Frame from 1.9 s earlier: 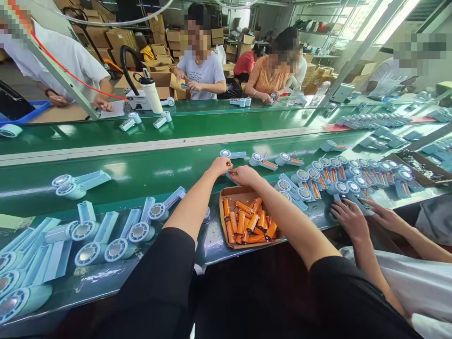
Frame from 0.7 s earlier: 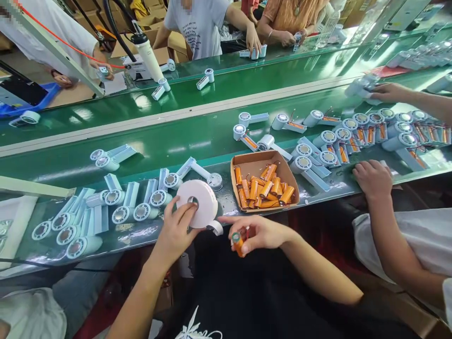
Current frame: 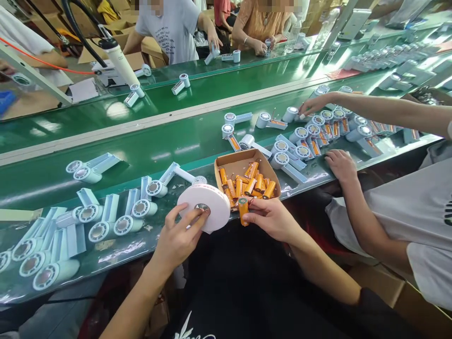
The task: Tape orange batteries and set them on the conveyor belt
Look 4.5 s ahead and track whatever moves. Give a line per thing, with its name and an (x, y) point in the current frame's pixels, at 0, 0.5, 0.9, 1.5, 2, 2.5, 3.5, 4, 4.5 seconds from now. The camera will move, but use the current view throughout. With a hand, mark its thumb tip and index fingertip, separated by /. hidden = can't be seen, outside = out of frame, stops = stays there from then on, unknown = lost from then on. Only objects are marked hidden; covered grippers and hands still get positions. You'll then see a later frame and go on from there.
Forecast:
white tape roll: (203, 207) (213, 205) (214, 202) (214, 201) (214, 202) (220, 213) (189, 224) stops
orange battery: (244, 211) (250, 213) (249, 199) (253, 207) (252, 205) (274, 178) (315, 158) (207, 126) (196, 143)
light blue fan housing: (236, 118) (236, 118) (236, 118) (236, 118) (236, 118) (236, 118) (247, 97) (199, 144) (197, 144)
left hand: (196, 222)/(210, 211) (199, 220)/(220, 213) (210, 217)/(222, 204) (206, 215)/(224, 208) (208, 217)/(220, 207) (221, 228)/(223, 216) (239, 114)/(237, 109) (203, 146)/(202, 144) (208, 141)/(206, 139)
right hand: (238, 217)/(238, 219) (247, 216)/(253, 223) (242, 202)/(233, 192) (242, 206)/(234, 190) (243, 202)/(245, 176) (271, 180)/(281, 169) (308, 174)/(312, 173) (211, 139)/(208, 134) (203, 152)/(205, 146)

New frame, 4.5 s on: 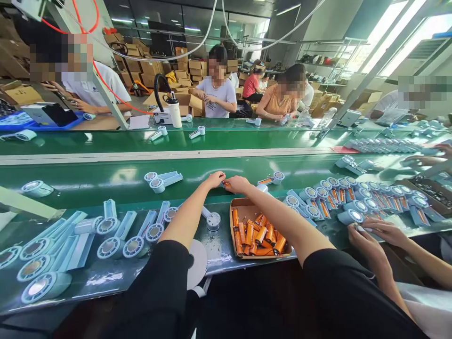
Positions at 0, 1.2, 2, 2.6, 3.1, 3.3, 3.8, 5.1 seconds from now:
white tape roll: (196, 264) (196, 264) (203, 239) (214, 243) (219, 249) (205, 260) (196, 256) (196, 256)
orange battery: (225, 184) (264, 183) stops
orange battery: hidden (240, 212) (249, 273) (276, 256) (275, 246) (318, 217) (299, 237) (242, 179)
light blue fan housing: (222, 183) (258, 179) stops
light blue fan housing: (164, 182) (164, 182) (164, 182) (164, 182) (164, 182) (164, 182) (197, 180) (238, 183)
left hand: (227, 180)/(225, 177) (216, 217)/(218, 212) (194, 255)/(207, 243) (204, 256)/(220, 252) (218, 265)/(225, 251) (194, 280)/(207, 264) (198, 186)/(194, 180) (237, 182)/(234, 179)
right hand: (222, 189)/(224, 185) (235, 216)/(234, 207) (235, 288)/(226, 274) (256, 260)/(247, 244) (259, 241)/(248, 228) (311, 218)/(302, 209) (289, 246)/(283, 235) (242, 186)/(238, 182)

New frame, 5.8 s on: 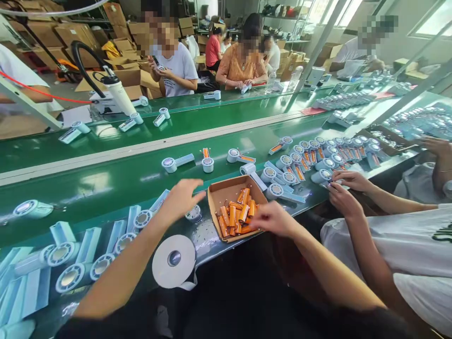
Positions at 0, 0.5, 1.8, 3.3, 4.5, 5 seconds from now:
white tape roll: (174, 260) (177, 243) (195, 240) (173, 251) stops
orange battery: hidden hidden (223, 226) (232, 169) (212, 166) (239, 156)
light blue fan housing: (177, 163) (177, 163) (177, 163) (205, 166) (210, 167) (233, 154)
left hand: (200, 193)/(201, 185) (177, 263)/(175, 248) (184, 258)/(200, 242) (200, 172)/(200, 173) (215, 160)/(211, 158) (202, 181)/(203, 169)
right hand: (244, 227)/(250, 230) (215, 280)/(206, 249) (226, 248)/(234, 238) (228, 168)/(230, 158) (214, 173)/(214, 169) (218, 216)/(219, 209)

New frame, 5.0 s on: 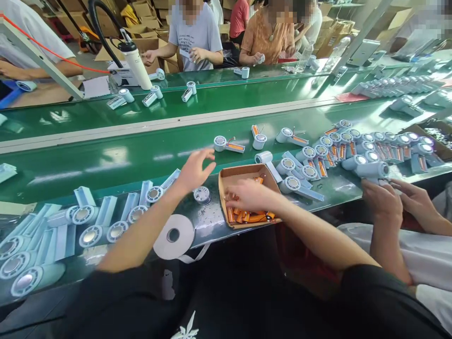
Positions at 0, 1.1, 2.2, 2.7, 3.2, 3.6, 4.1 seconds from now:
white tape roll: (174, 236) (156, 202) (211, 234) (195, 231) (179, 228) stops
orange battery: hidden (228, 261) (272, 194) (342, 215) (334, 200) (260, 143) (240, 139)
light blue fan housing: (268, 161) (268, 161) (268, 161) (266, 164) (242, 160) (225, 158) (226, 152)
left hand: (213, 164)/(214, 151) (166, 226)/(156, 210) (195, 246)/(212, 236) (264, 170)/(266, 163) unknown
right hand: (226, 200)/(227, 194) (216, 279)/(213, 261) (280, 193)/(276, 185) (341, 217)/(343, 206) (335, 202)/(341, 198) (258, 139)/(261, 135) (236, 134)/(240, 131)

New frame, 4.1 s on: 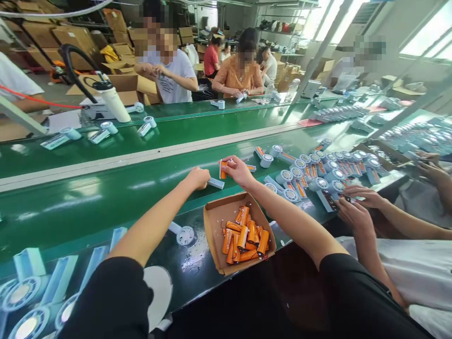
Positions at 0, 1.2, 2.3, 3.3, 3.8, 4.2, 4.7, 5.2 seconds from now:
white tape roll: (158, 294) (158, 294) (147, 303) (190, 290) (204, 276) (165, 290) stops
orange battery: (224, 169) (227, 180) (255, 173) stops
orange battery: hidden hidden (225, 317) hidden hidden (369, 255) (408, 288) (254, 177)
light blue fan housing: (211, 181) (219, 180) (246, 170) stops
light blue fan housing: (287, 213) (287, 213) (287, 213) (287, 213) (287, 213) (287, 213) (285, 212) (245, 193)
left hand: (206, 185)/(206, 184) (220, 177)/(218, 173) (135, 333)/(152, 303) (191, 299)/(202, 284) (206, 289)/(211, 273) (210, 274)/(209, 253) (267, 212)/(273, 214) unknown
right hand: (219, 168)/(222, 163) (226, 181)/(224, 180) (244, 252)/(246, 238) outside/(209, 330) (249, 266)/(244, 246) (349, 246)/(350, 229) (359, 271)/(359, 254) (236, 179)/(234, 167)

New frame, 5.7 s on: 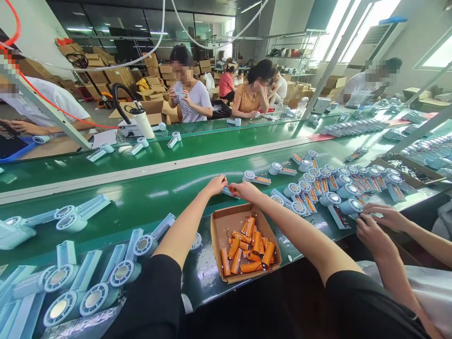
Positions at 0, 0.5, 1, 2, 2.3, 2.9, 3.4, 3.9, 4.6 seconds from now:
white tape roll: (173, 284) (173, 284) (163, 284) (200, 273) (204, 270) (209, 271) (173, 286) stops
orange battery: (230, 188) (241, 213) stops
orange battery: hidden hidden (241, 267) (233, 286) (238, 268) (257, 247) (334, 254) (337, 251) (229, 184)
light blue fan housing: (227, 190) (230, 188) (249, 182) stops
light blue fan housing: (280, 199) (280, 199) (280, 199) (280, 199) (280, 199) (280, 199) (280, 199) (256, 195) (226, 189)
left hand: (230, 186)/(228, 183) (229, 187)/(229, 178) (159, 308)/(165, 283) (189, 286)/(206, 273) (196, 284)/(210, 269) (209, 288)/(209, 269) (261, 231)/(261, 224) (247, 195)/(250, 196) (225, 189)/(222, 185)
right hand: (231, 195)/(228, 189) (233, 230)/(225, 224) (242, 272)/(230, 256) (236, 292)/(225, 284) (233, 282)/(228, 264) (272, 247)/(264, 233) (335, 259)/(343, 246) (335, 251)/(337, 236) (229, 188)/(226, 183)

